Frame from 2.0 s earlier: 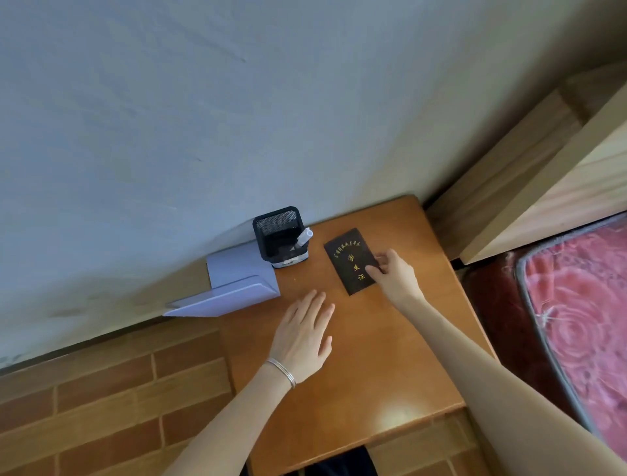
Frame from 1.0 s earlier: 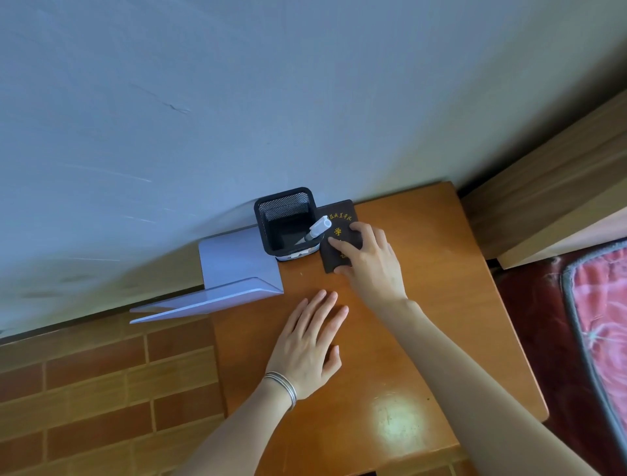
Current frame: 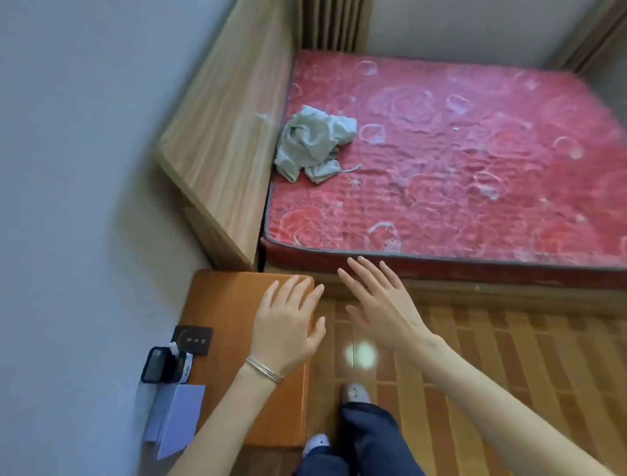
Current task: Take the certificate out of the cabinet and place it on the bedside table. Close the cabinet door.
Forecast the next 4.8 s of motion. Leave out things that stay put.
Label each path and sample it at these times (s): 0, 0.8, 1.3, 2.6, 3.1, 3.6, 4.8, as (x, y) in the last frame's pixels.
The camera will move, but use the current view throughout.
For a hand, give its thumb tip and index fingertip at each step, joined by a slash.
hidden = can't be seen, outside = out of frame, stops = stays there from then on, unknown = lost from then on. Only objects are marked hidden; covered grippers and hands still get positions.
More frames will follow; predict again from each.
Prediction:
left hand: (322, 320)/(318, 293) outside unknown
right hand: (349, 309)/(343, 272) outside unknown

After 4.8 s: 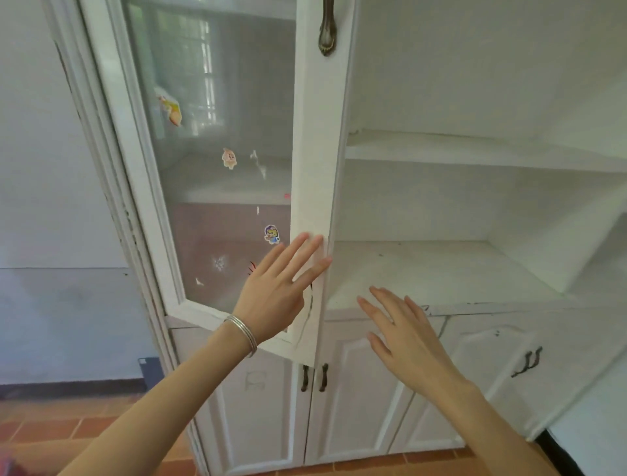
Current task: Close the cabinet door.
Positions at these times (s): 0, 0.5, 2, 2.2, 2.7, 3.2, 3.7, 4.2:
white glass cabinet door with scattered stickers: (227, 167) (236, 155) (290, 230) (290, 230) hidden hidden hidden hidden
left hand: (286, 290)/(324, 253) (308, 260)/(327, 221) (400, 306)/(399, 295) (474, 332)/(471, 321) outside outside outside outside
right hand: (370, 336)/(364, 300) (373, 293)/(370, 265) (439, 341)/(443, 327) (518, 374)/(521, 357) outside outside outside outside

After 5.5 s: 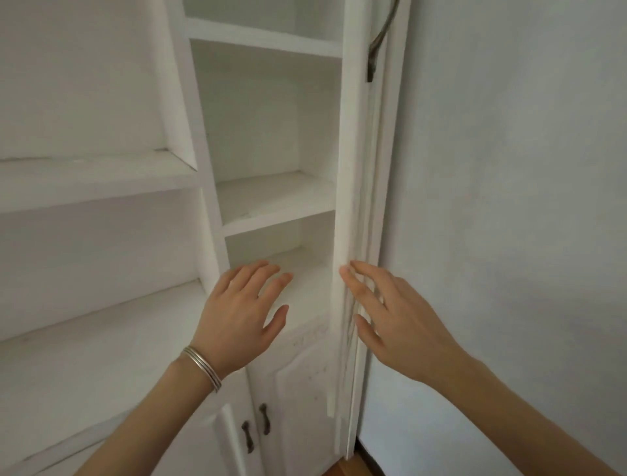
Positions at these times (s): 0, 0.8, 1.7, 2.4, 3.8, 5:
white glass cabinet door with clustered cartoon stickers: (355, 186) (322, 149) (299, 147) (304, 146) (304, 149) (306, 136)
left hand: (283, 303)/(282, 278) (168, 226)/(160, 198) (164, 208)/(148, 173) (163, 207)/(156, 170) (170, 208)/(155, 172) (163, 219)/(157, 179)
right hand: (359, 307)/(348, 262) (258, 273)/(242, 262) (195, 238)/(196, 231) (198, 238)/(202, 232) (199, 233)/(206, 226) (219, 221)/(208, 208)

